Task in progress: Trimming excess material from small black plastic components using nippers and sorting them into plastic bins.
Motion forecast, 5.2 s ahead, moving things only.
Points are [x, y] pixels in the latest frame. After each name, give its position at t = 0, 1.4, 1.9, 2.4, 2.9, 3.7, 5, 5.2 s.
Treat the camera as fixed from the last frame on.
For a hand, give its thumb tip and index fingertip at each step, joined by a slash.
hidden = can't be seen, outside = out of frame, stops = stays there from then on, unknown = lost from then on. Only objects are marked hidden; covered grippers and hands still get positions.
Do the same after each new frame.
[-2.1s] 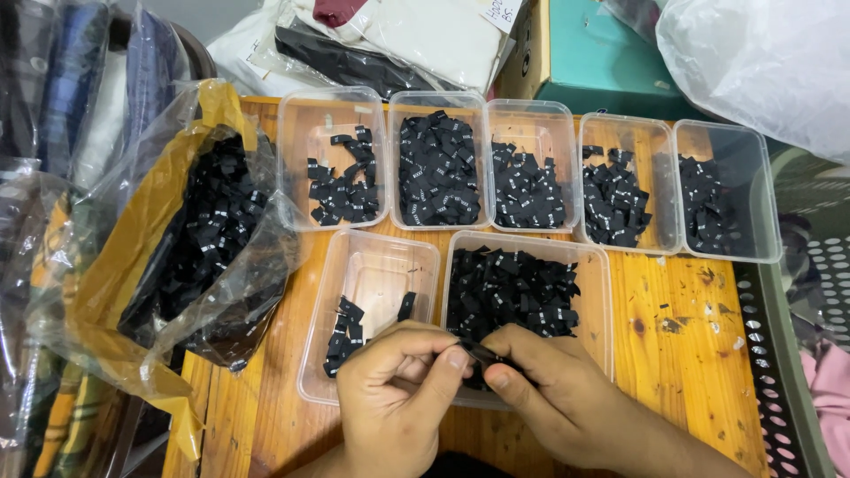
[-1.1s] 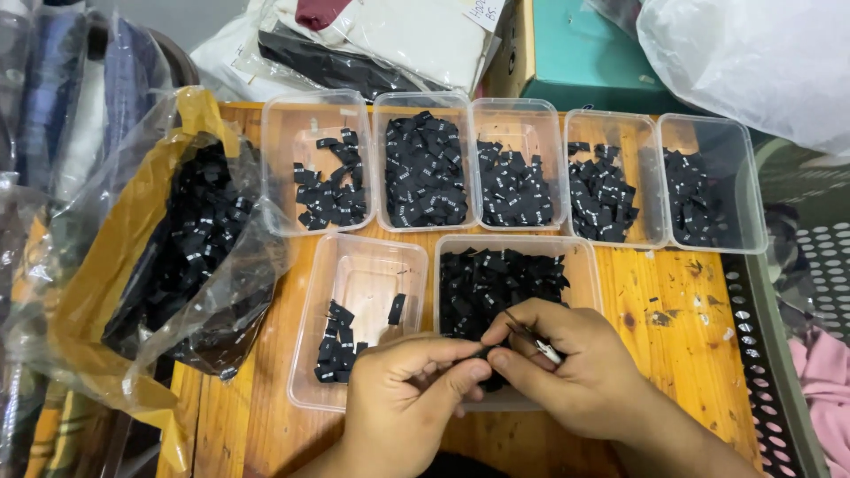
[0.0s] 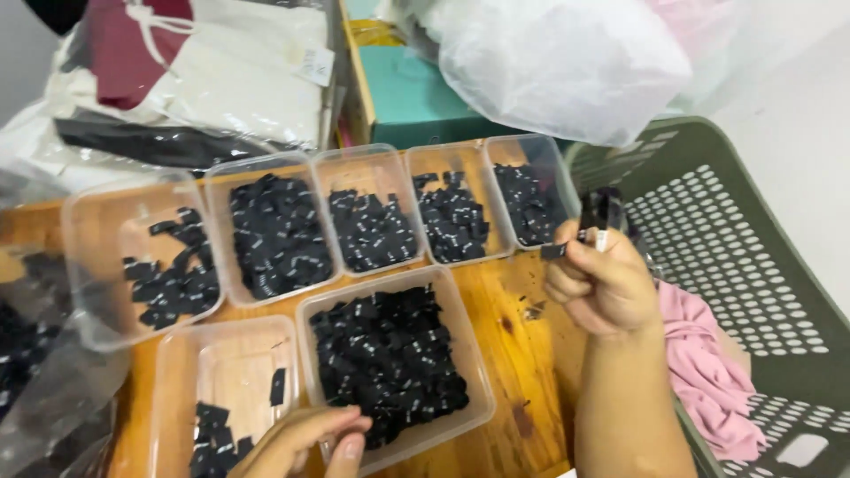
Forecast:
black thread nippers: [600, 223] [449, 322] [409, 328] [397, 345] [434, 343] [421, 356] [407, 379] [413, 370]
small black tag: hidden hidden hidden hidden [382, 370] [350, 401] [347, 418] [352, 414]
left hand: [355, 434]/[362, 406] [295, 412]/[284, 399] [265, 425]/[256, 418] [284, 430]/[273, 420] [342, 424]/[343, 399] [334, 421]/[323, 410] [345, 431]/[342, 434] [345, 430]/[344, 436]
right hand: [574, 250]/[557, 241] [469, 312]/[426, 307] [413, 330]/[384, 312] [411, 344]/[367, 328] [387, 374]/[396, 375] [375, 391]/[367, 388] [358, 414]/[355, 415] [367, 403]/[369, 409]

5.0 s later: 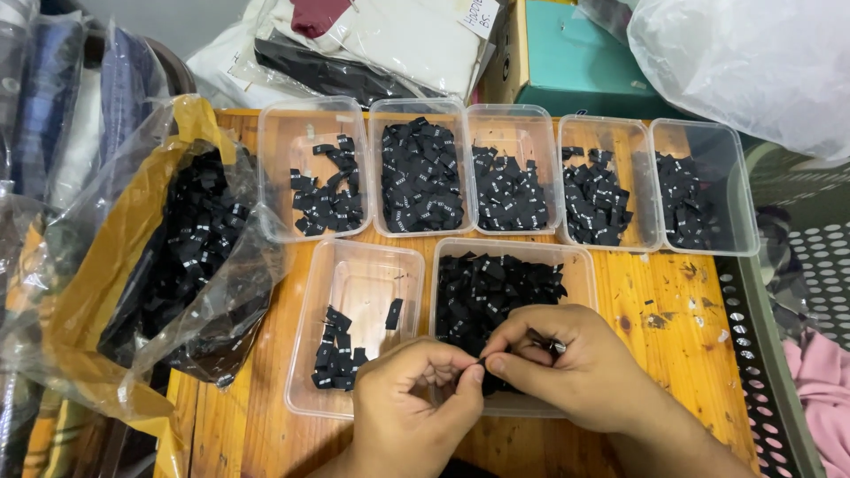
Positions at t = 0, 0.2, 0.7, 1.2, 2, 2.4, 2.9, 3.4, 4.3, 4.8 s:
black thread nippers: [546, 343] [550, 337] [542, 331] [470, 348] [466, 351] [468, 351] [465, 353] stops
small black tag: [481, 360] [484, 358] [463, 350] [445, 330] [444, 338] [446, 338] [446, 340] [447, 339] [451, 347] [451, 347]
left hand: [479, 371]/[478, 372] [477, 370]/[477, 374] [464, 358]/[462, 359] [439, 338]/[445, 324] [439, 344]/[446, 338] [443, 348]/[449, 343] [442, 348]/[446, 343] [442, 348]/[446, 343] [448, 354]/[452, 350] [449, 357]/[453, 352]
right hand: [489, 360]/[487, 360] [496, 354]/[497, 359] [514, 349]/[494, 314] [481, 373]/[458, 377] [475, 375]/[457, 376] [477, 373]/[463, 379] [474, 376]/[462, 378] [473, 374]/[463, 380] [478, 380]/[461, 379] [479, 379]/[462, 382]

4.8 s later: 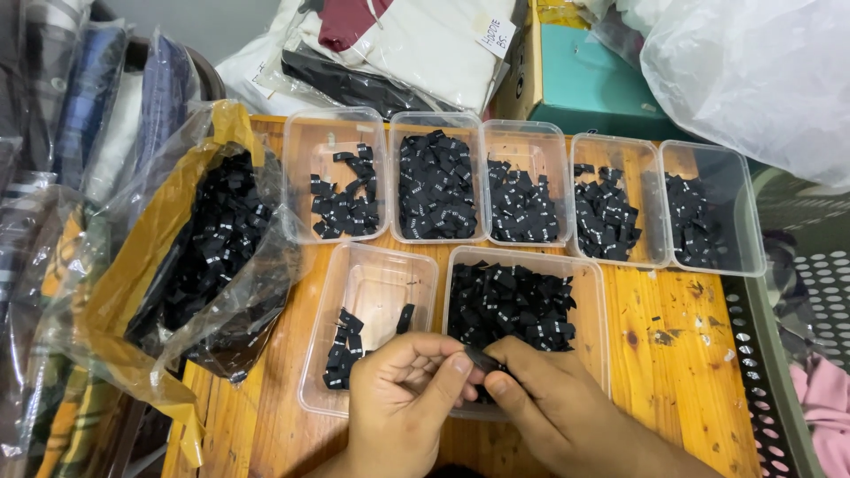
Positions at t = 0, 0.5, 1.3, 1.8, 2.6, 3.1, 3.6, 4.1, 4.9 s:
black thread nippers: [485, 360] [488, 355] [548, 348] [534, 337] [546, 347] [539, 337] [509, 352] [475, 368] [474, 369]
small black tag: [466, 349] [459, 338] [498, 363] [488, 354] [490, 364] [493, 363] [467, 345] [447, 352] [449, 358]
left hand: [464, 359]/[468, 354] [452, 345]/[457, 335] [496, 369]/[497, 350] [485, 364]/[475, 350] [494, 377]/[486, 356] [495, 375]/[493, 356] [463, 350]/[462, 347] [447, 355]/[450, 351] [452, 362]/[454, 356]
right hand: [494, 380]/[476, 384] [497, 381]/[480, 372] [506, 364]/[508, 366] [500, 352]/[503, 365] [505, 367]/[505, 365] [506, 361]/[505, 369] [522, 352]/[488, 365] [483, 394]/[465, 377] [481, 392]/[470, 387]

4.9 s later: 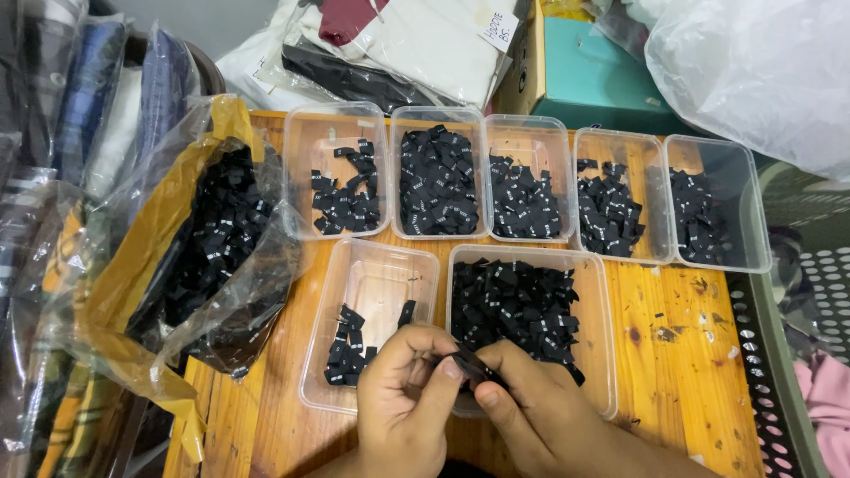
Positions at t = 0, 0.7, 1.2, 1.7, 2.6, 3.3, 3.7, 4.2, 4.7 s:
black thread nippers: [475, 366] [474, 367] [474, 367] [474, 367] [473, 367] [474, 367] [510, 335] [480, 362] [476, 361]
small black tag: [450, 356] [450, 357] [450, 357] [450, 358] [450, 357] [451, 357] [464, 342] [457, 350] [455, 349]
right hand: [483, 390]/[472, 385] [480, 391]/[469, 386] [483, 392]/[471, 383] [481, 392]/[469, 383] [483, 393]/[471, 384] [484, 389]/[471, 386] [521, 358]/[502, 372] [489, 384]/[477, 376] [486, 384]/[474, 373]

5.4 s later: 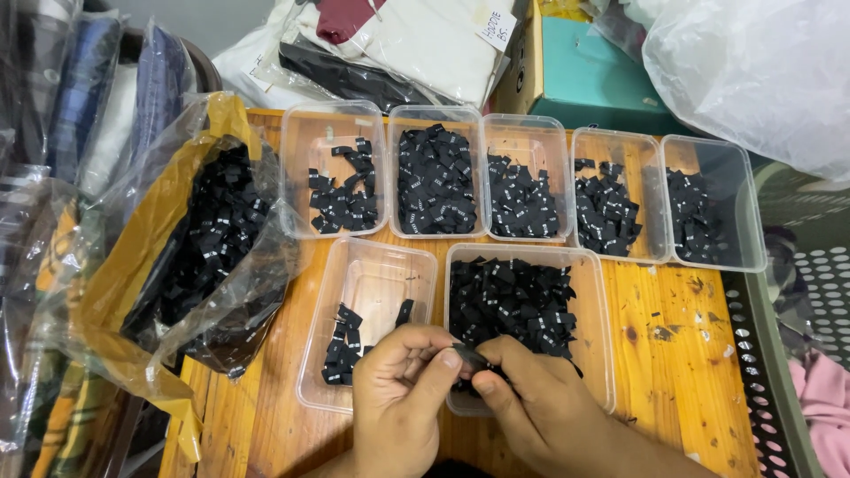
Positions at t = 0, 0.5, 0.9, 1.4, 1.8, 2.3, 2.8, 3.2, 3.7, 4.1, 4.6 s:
black thread nippers: [475, 360] [476, 360] [487, 337] [526, 342] [528, 343] [532, 320] [503, 193] [613, 207] [516, 302] [510, 300] [588, 297]
small black tag: [454, 347] [455, 346] [460, 342] [474, 342] [484, 350] [504, 318] hidden hidden hidden hidden hidden
left hand: [453, 353]/[454, 346] [452, 351]/[456, 344] [457, 349]/[461, 345] [468, 349]/[472, 343] [482, 361]/[482, 351] [439, 342]/[438, 320] [424, 343]/[416, 329] [464, 359]/[464, 358] [512, 375]/[521, 363] [519, 375]/[521, 367] [529, 344]/[530, 329]
right hand: [483, 380]/[472, 376] [487, 383]/[474, 372] [498, 366]/[482, 361] [494, 353]/[487, 345] [494, 351]/[496, 356] [500, 323]/[503, 336] [494, 200]/[499, 177] [590, 208]/[563, 210] [539, 312]/[527, 296] [527, 308]/[528, 293] [541, 309]/[536, 304]

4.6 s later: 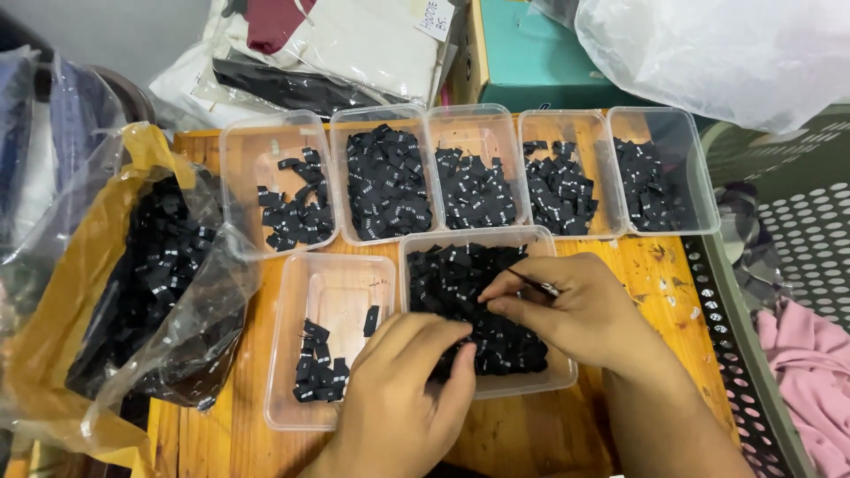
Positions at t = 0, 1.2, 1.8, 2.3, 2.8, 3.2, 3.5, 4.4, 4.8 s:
black thread nippers: [537, 284] [527, 320] [515, 321] [506, 308] [515, 317] [519, 315] [506, 323] [521, 314] [445, 212]
small black tag: [479, 307] [455, 325] [460, 332] [444, 314] [439, 320] [452, 311] [440, 329] [457, 320] hidden
left hand: [468, 345]/[469, 330] [441, 322]/[418, 298] [450, 332]/[429, 304] [439, 331]/[427, 311] [439, 329]/[429, 313] [434, 322]/[441, 299] [425, 319]/[429, 302] [442, 330]/[444, 301] [383, 324]/[399, 303]
right hand: [492, 302]/[487, 298] [472, 332]/[468, 327] [469, 333]/[475, 343] [466, 323]/[469, 333] [474, 331]/[473, 325] [471, 334]/[468, 323] [453, 349]/[455, 329] [474, 324]/[473, 320] [431, 216]/[436, 211]

